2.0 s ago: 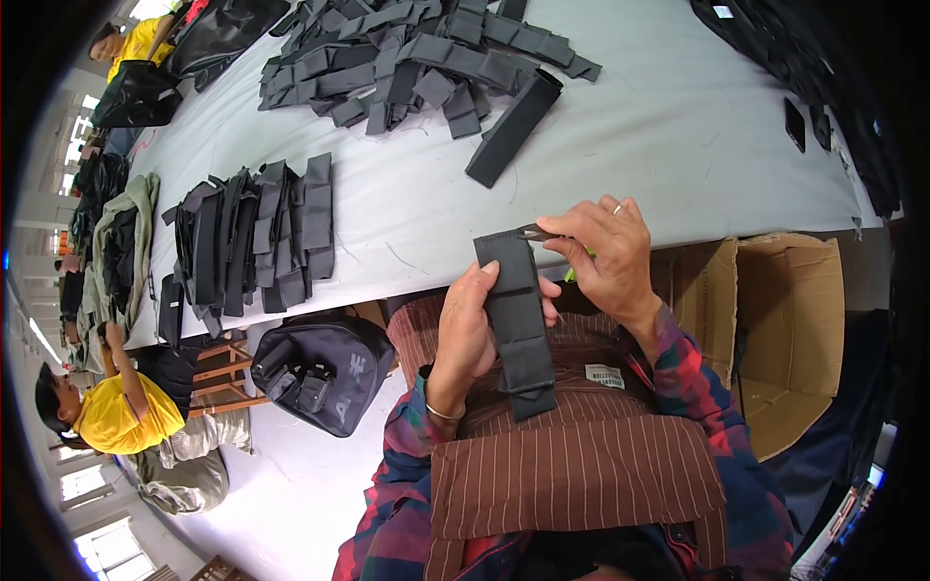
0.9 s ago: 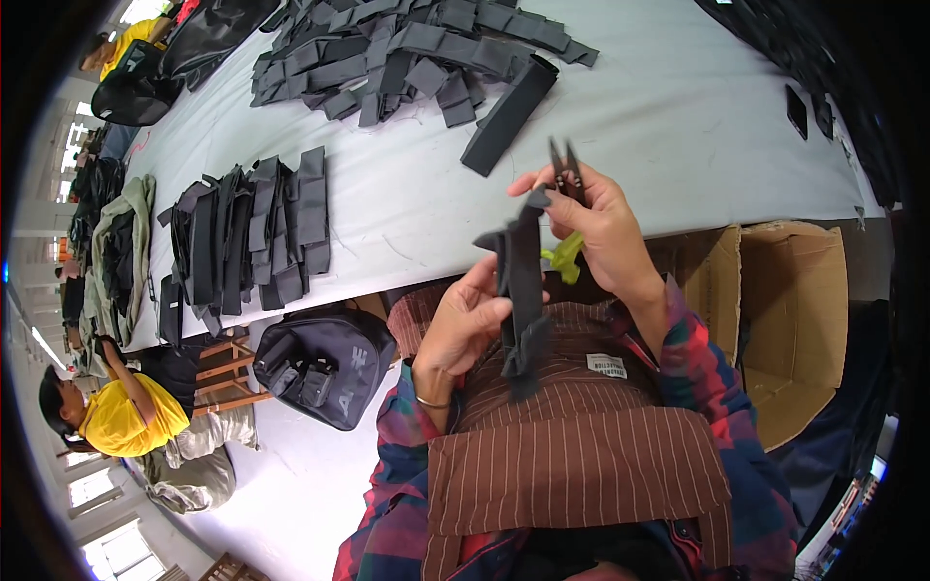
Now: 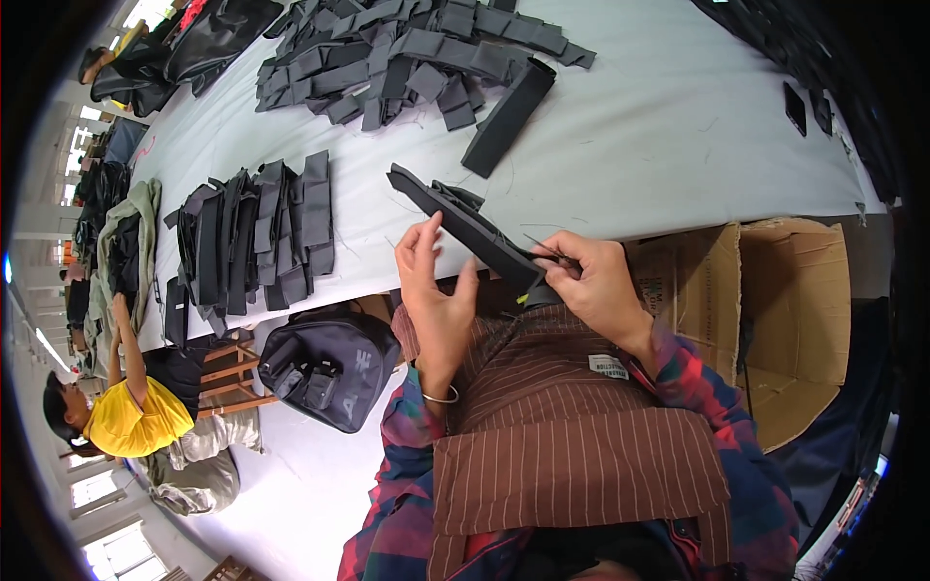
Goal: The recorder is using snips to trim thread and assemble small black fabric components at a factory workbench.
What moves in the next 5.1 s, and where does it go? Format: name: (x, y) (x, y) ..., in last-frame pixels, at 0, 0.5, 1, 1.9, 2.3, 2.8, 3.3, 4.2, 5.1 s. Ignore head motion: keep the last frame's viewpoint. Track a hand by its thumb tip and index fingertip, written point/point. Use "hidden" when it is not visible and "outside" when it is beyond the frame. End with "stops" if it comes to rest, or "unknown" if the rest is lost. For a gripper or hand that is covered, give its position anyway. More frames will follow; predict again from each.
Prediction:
black and dark gray sewn fabric strip: (472, 232) (479, 245) (461, 244) (461, 239) (463, 242) (460, 248) (467, 249) (455, 246) (494, 289)
thread snips with neon green cord: (557, 260) (543, 273) (547, 261) (538, 263) (535, 265) (512, 263) (508, 263) (513, 250) (526, 238)
left hand: (469, 264)/(448, 214) (455, 236)/(456, 223) (465, 254)/(406, 203) (475, 256)/(389, 209) (482, 258)/(394, 210) (499, 275)/(399, 221) (511, 277)/(409, 221) (458, 249)/(400, 209) (486, 267)/(462, 229)
right hand: (543, 266)/(537, 257) (546, 273)/(538, 259) (537, 263)/(532, 249) (545, 265)/(542, 253) (541, 265)/(540, 257) (523, 264)/(517, 244) (518, 262)/(522, 257) (530, 252)/(521, 241) (535, 242)/(527, 224)

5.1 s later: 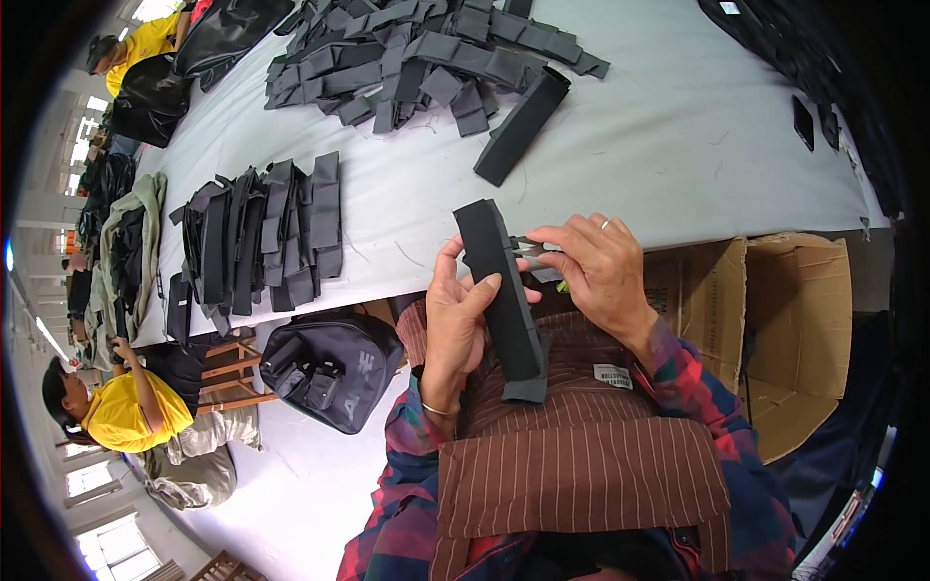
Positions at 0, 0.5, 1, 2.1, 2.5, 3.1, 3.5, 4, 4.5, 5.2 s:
black and dark gray sewn fabric strip: (504, 298) (511, 303) (519, 315) (507, 294) (516, 295) (519, 297) (516, 294) (506, 294) (508, 294) (518, 295)
thread snips with neon green cord: (538, 248) (544, 232) (542, 216) (540, 309) (532, 269) (526, 273) (539, 258) (553, 264) (552, 261) (544, 258)
left hand: (497, 275)/(474, 236) (507, 283)/(483, 233) (521, 294)/(501, 238) (494, 271)/(476, 258) (511, 286)/(494, 232) (524, 296)/(505, 236) (520, 303)/(504, 237) (498, 300)/(491, 233) (502, 302)/(494, 234) (517, 307)/(499, 248)
right hand: (547, 253)/(540, 234) (545, 242)/(540, 222) (541, 223)/(539, 206) (549, 300)/(524, 293) (535, 280)/(529, 259) (533, 275)/(534, 267) (546, 265)/(544, 255) (558, 266)/(559, 256) (552, 263)/(554, 256) (539, 270)/(541, 248)

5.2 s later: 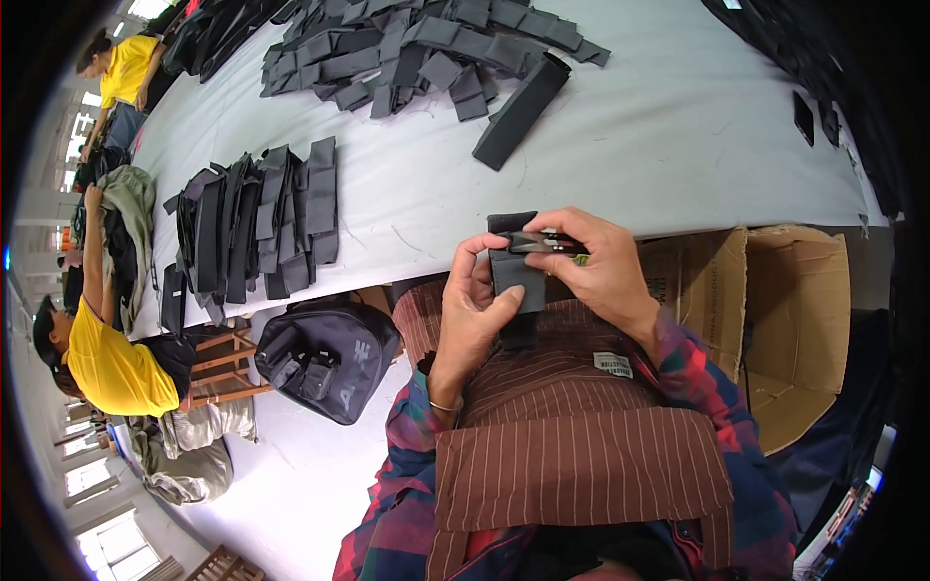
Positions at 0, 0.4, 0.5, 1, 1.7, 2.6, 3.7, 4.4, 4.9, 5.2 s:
black and dark gray sewn fabric strip: (517, 280) (514, 280) (517, 283) (510, 289) (519, 285) (519, 291) (513, 293) (501, 241) (497, 247) (490, 249)
thread snips with neon green cord: (543, 243) (557, 248) (562, 236) (545, 244) (540, 252) (541, 260) (548, 262) (582, 237) (543, 271) (546, 265)
left hand: (516, 293)/(498, 232) (513, 295)/(491, 225) (515, 297)/(500, 227) (502, 262)/(508, 254) (508, 273)/(513, 268) (507, 277)/(515, 275) (484, 269)/(496, 272) (504, 286)/(495, 264) (508, 277)/(488, 269) (506, 271)/(487, 270)
right hand: (539, 254)/(540, 232) (537, 248)/(541, 240) (540, 238)/(546, 231) (522, 254)/(527, 255) (551, 258)/(544, 239) (550, 260)/(544, 249) (559, 267)/(555, 249) (577, 247)/(571, 233) (550, 280)/(550, 263) (550, 275)/(553, 259)

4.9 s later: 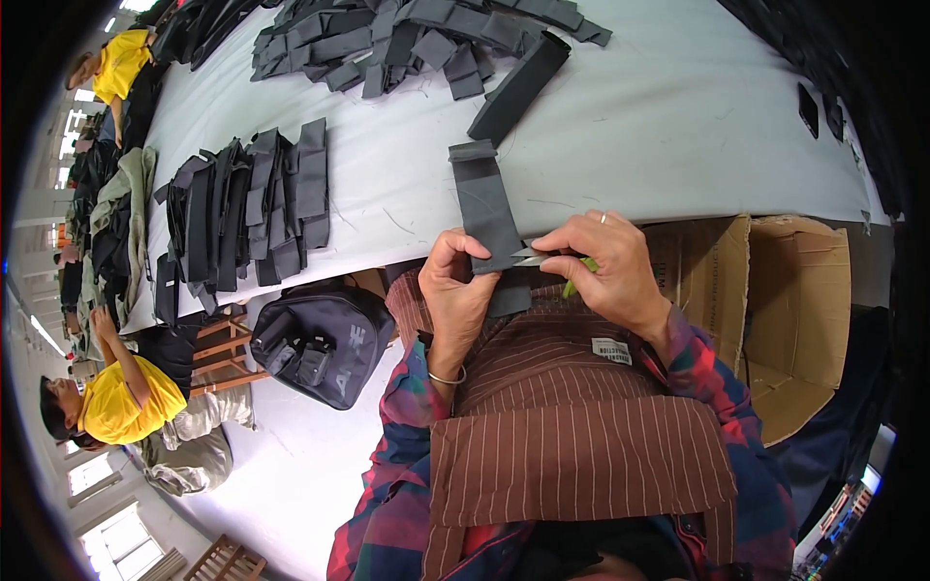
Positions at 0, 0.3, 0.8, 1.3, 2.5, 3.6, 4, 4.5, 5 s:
right hand: (548, 264)/(547, 246) (547, 259)/(551, 242) (539, 257)/(542, 243) (538, 259)/(527, 244) (547, 264)/(547, 243) (551, 263)/(551, 246) (553, 263)/(554, 247) (538, 272)/(543, 257) (543, 269)/(544, 257)

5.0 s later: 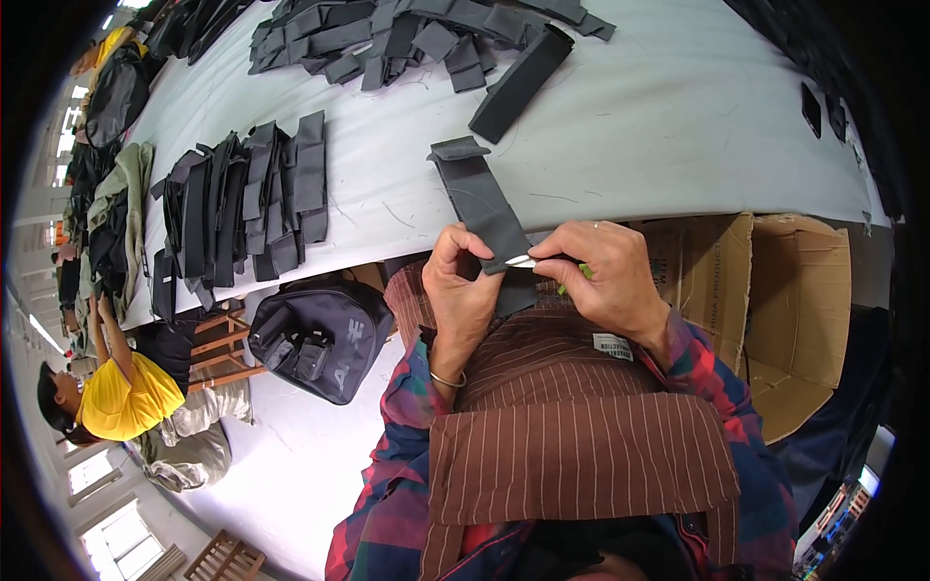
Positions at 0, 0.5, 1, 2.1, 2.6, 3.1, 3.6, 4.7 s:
black and dark gray sewn fabric strip: (493, 225) (498, 228) (497, 227) (490, 224) (499, 212) (501, 192) (522, 222) (486, 326)
thread snips with neon green cord: (532, 260) (524, 264) (553, 235) (540, 229) (518, 229) (548, 199) (535, 157) (519, 246)
left hand: (511, 252)/(485, 253) (511, 255)/(487, 256) (506, 246)/(481, 239) (500, 254)/(493, 229) (515, 252)/(511, 240) (519, 265)/(515, 249) (529, 295)/(521, 276) (431, 278)/(458, 271)
right hand: (546, 265)/(547, 253) (535, 271)/(539, 257) (523, 252)/(521, 240) (547, 235)/(549, 219) (525, 234)/(522, 218) (531, 203)/(525, 168) (518, 168)/(524, 136) (480, 286)/(475, 244)

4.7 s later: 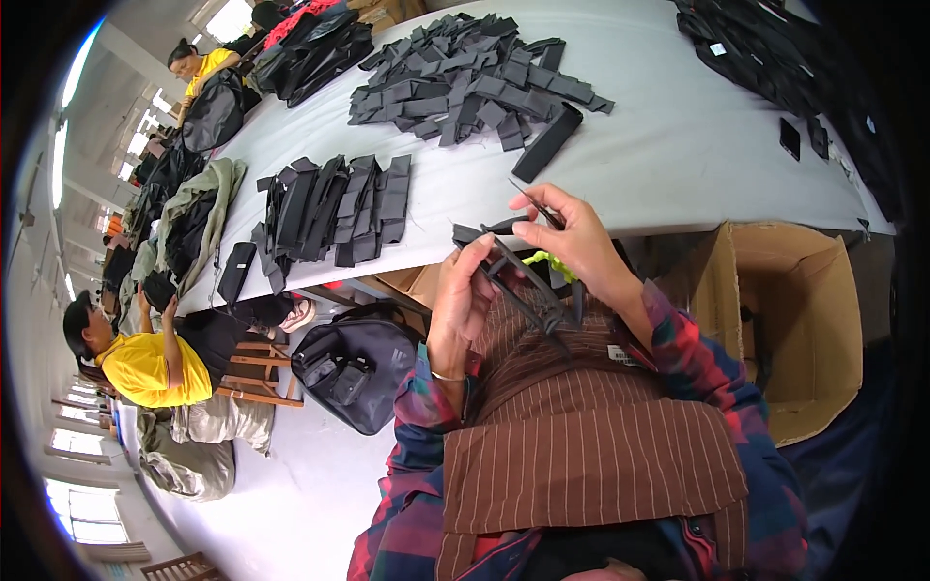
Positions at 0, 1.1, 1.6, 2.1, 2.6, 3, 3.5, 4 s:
black and dark gray sewn fabric strip: (520, 276) (507, 216) (526, 205) (546, 203) stops
thread snips with neon green cord: (541, 209) (546, 204) (577, 184) (623, 193) (595, 222) (591, 224) stops
left hand: (485, 235)/(502, 244) (498, 199)/(495, 194) (522, 192)/(515, 182) (546, 195)/(541, 184) (563, 203)/(548, 184) stops
right hand: (516, 233)/(514, 211) (533, 210)/(526, 205) (572, 192)/(565, 176) (627, 195)/(622, 183) (602, 225)/(598, 216) stops

